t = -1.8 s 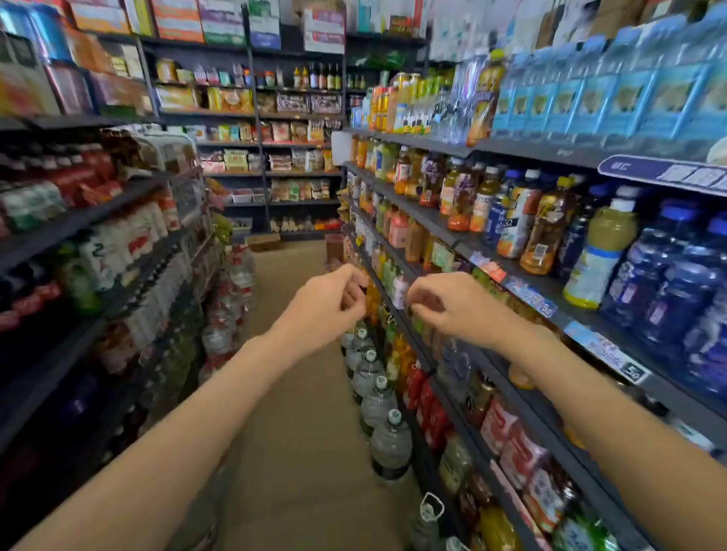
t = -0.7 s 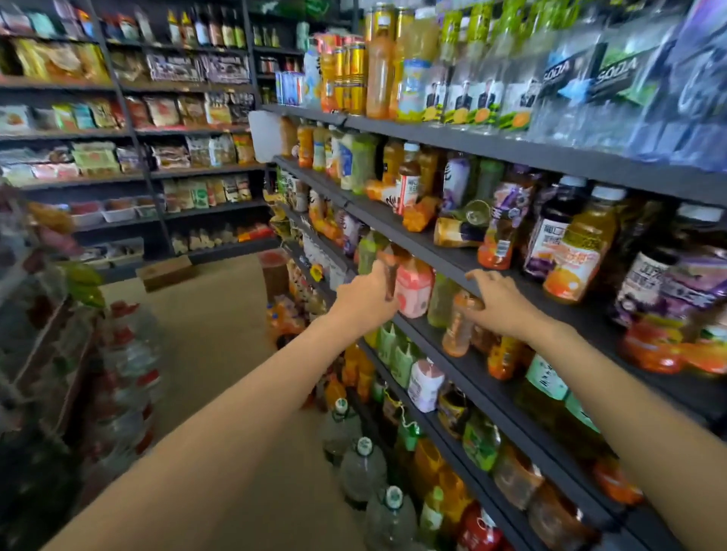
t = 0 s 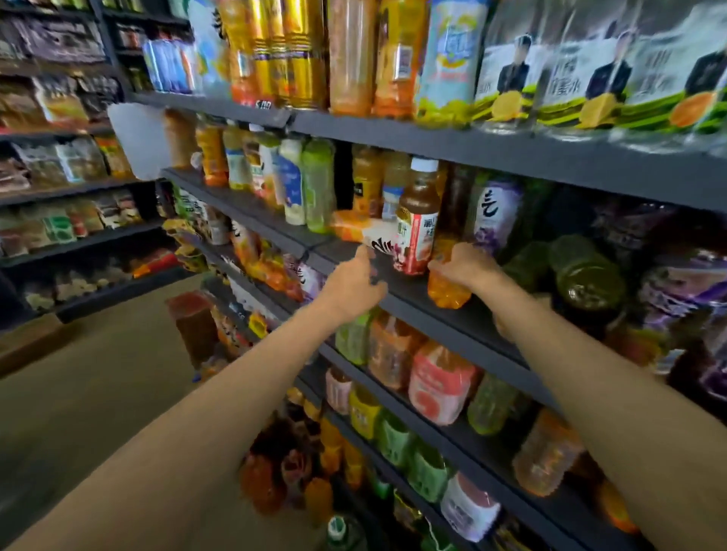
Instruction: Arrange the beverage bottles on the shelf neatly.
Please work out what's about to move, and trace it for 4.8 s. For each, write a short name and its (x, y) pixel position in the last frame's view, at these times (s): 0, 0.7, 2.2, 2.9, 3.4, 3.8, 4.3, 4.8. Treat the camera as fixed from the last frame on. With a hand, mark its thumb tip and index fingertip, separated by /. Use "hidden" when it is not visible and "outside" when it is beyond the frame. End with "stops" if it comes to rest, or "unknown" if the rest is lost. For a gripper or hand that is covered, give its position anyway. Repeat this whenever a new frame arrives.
orange juice bottle with yellow cap: (449, 276) (441, 225) (448, 228) stops
green tea bottle with white cap: (584, 273) (584, 273) (492, 268) (360, 212) (377, 209) stops
green tea bottle with white cap: (525, 267) (525, 267) (525, 267) (525, 267) (520, 268) (511, 248) (502, 241) (490, 239)
left hand: (384, 281)/(373, 256) (409, 254)/(395, 233) (494, 255)/(509, 258) (370, 223)/(363, 200) (373, 236)/(355, 211) (424, 260)/(427, 227) (438, 272)/(455, 230) (457, 289)/(490, 259)
right hand: (426, 259)/(449, 257) (430, 259)/(468, 253) (468, 291)/(496, 273) (436, 269)/(433, 262) (482, 265)/(534, 272) (485, 250)/(504, 256) (467, 275)/(508, 265) (525, 284)/(560, 319)

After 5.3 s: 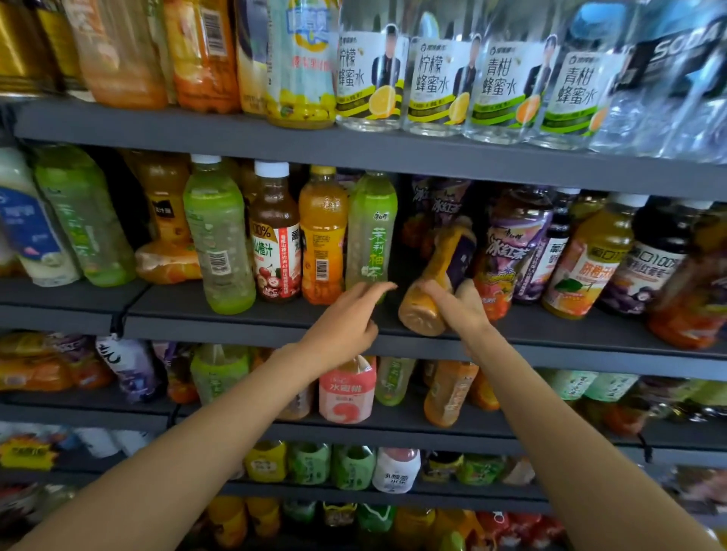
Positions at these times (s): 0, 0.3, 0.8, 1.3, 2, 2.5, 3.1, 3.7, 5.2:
green tea bottle with white cap: (219, 236) (219, 236) (219, 236) (219, 236) (230, 236) (219, 224) (48, 264) hidden hidden
milk tea bottle with navy label: (441, 276) (443, 245) (434, 247) (434, 247) (434, 247) (434, 247) hidden hidden hidden
white and orange sparkling drink bottle: (168, 262) (168, 262) (190, 261) (186, 263) (146, 229) (158, 215) (33, 224) hidden hidden
left hand: (375, 316)/(398, 275) (380, 327)/(397, 293) (189, 280)/(176, 237) (176, 290)/(167, 251) (166, 273)/(160, 245) (194, 266)/(165, 239) outside outside outside
right hand: (421, 282)/(444, 283) (414, 289)/(453, 256) (324, 248)/(352, 214) (183, 308)/(186, 298) (206, 289)/(252, 267) (209, 286)/(251, 265) outside outside outside

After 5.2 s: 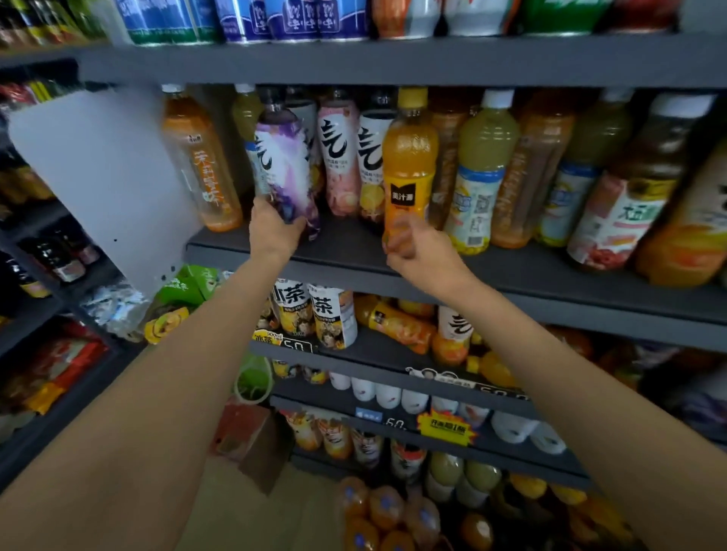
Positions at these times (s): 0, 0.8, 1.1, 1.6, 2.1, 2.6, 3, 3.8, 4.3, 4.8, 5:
purple and white sparkling water bottle: (284, 165) (298, 222) (298, 222) (298, 222) (298, 222) hidden hidden hidden hidden hidden hidden
orange juice bottle with yellow cap: (395, 324) (380, 317) (383, 307) (388, 316) stops
orange juice bottle with yellow cap: (500, 371) (500, 371) (500, 371) (500, 371) (526, 371) (530, 341) (521, 341) (496, 332) (495, 337) stops
orange juice bottle with yellow cap: (535, 341) (535, 341) (535, 341) (535, 341) (535, 341) (535, 341) (535, 341) (548, 345) (568, 346) (568, 353) (568, 353)
left hand: (301, 217)/(270, 199) (341, 371)/(337, 359) (354, 370)/(351, 357) (364, 364)/(362, 348) (450, 393)/(444, 377) (552, 383)/(514, 367) (552, 370)/(511, 329) (519, 348)/(474, 319) (497, 378)/(475, 366) (512, 386)/(496, 367) (597, 394)/(590, 369)
right hand: (386, 254)/(388, 224) (398, 328)/(401, 305) (387, 338)/(410, 306) (371, 340)/(403, 319) (535, 389)/(532, 351) (533, 375)/(555, 345) (522, 375)/(530, 346) (526, 352)/(529, 321) (547, 350)/(579, 341) (580, 385)/(594, 370) (695, 428)/(685, 411)

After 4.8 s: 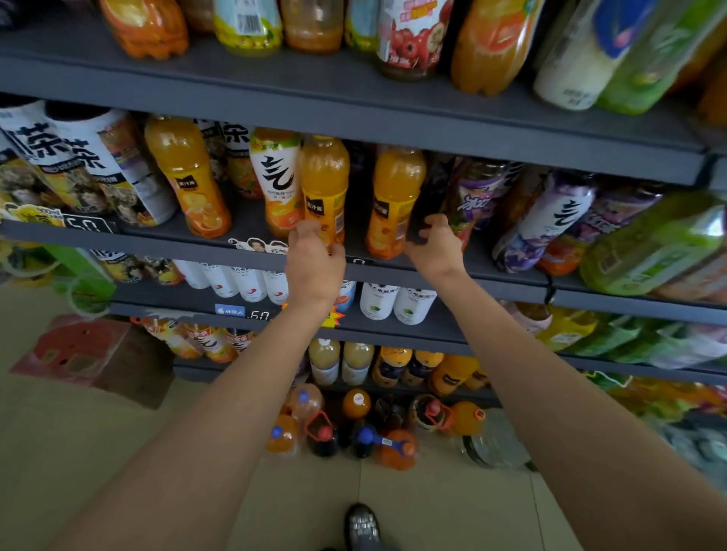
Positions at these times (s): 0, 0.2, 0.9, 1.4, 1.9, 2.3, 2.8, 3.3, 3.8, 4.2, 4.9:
left hand: (330, 240)/(317, 223) (392, 224)/(389, 198) outside outside outside outside outside outside outside outside outside
right hand: (404, 236)/(424, 222) (486, 253)/(484, 241) outside outside outside outside outside outside outside outside outside

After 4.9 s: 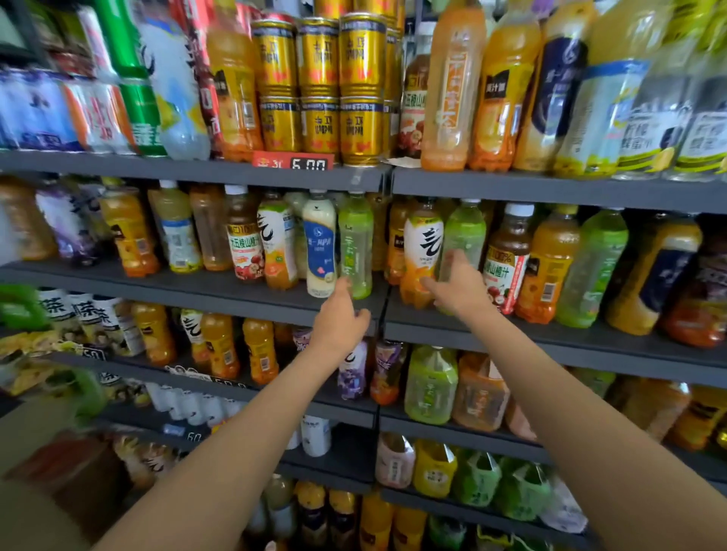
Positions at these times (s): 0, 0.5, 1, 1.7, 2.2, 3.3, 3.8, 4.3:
amber tea bottle with white cap: (452, 85) (452, 85) (452, 85) (456, 78) (447, 73) (63, 281) (69, 256) (173, 245)
left hand: (365, 308)/(347, 272) (383, 269)/(381, 220) (394, 254)/(403, 222) (401, 149)/(399, 117) (412, 133)/(403, 109) (62, 273)/(60, 269) (61, 265)/(66, 247) (144, 258)/(157, 234)
right hand: (420, 278)/(440, 257) (410, 246)/(441, 202) (418, 238)/(435, 213) (427, 130)/(474, 101) (417, 128)/(463, 101) (68, 295)/(96, 271) (41, 282)/(49, 256) (136, 264)/(160, 248)

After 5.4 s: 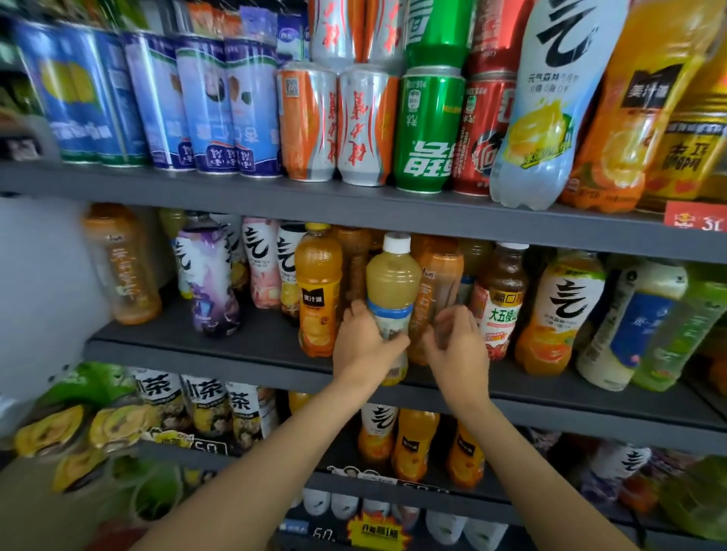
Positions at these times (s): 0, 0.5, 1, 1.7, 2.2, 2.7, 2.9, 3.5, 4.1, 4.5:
yellow drink bottle with blue label: (392, 304) (265, 332) (58, 303) (69, 295) (66, 282) (141, 255) (133, 261) (77, 259) hidden hidden
amber tea bottle with white cap: (122, 264) (122, 264) (122, 264) (131, 226) (136, 279) (179, 281) (189, 278) (223, 294) (593, 403) outside
left hand: (405, 333)/(374, 305) (293, 359)/(273, 318) (93, 319)/(75, 305) (111, 310)/(83, 298) (108, 299)/(74, 296) (165, 283)/(141, 270) (159, 274)/(136, 268) (166, 287)/(174, 261) (534, 354)/(521, 314) outside
right hand: (426, 327)/(438, 321) (272, 345)/(288, 322) (102, 295)/(123, 288) (116, 271)/(134, 260) (106, 312)/(153, 273) (158, 312)/(201, 267) (170, 307)/(209, 262) (205, 326)/(247, 285) (565, 431)/(619, 402) outside

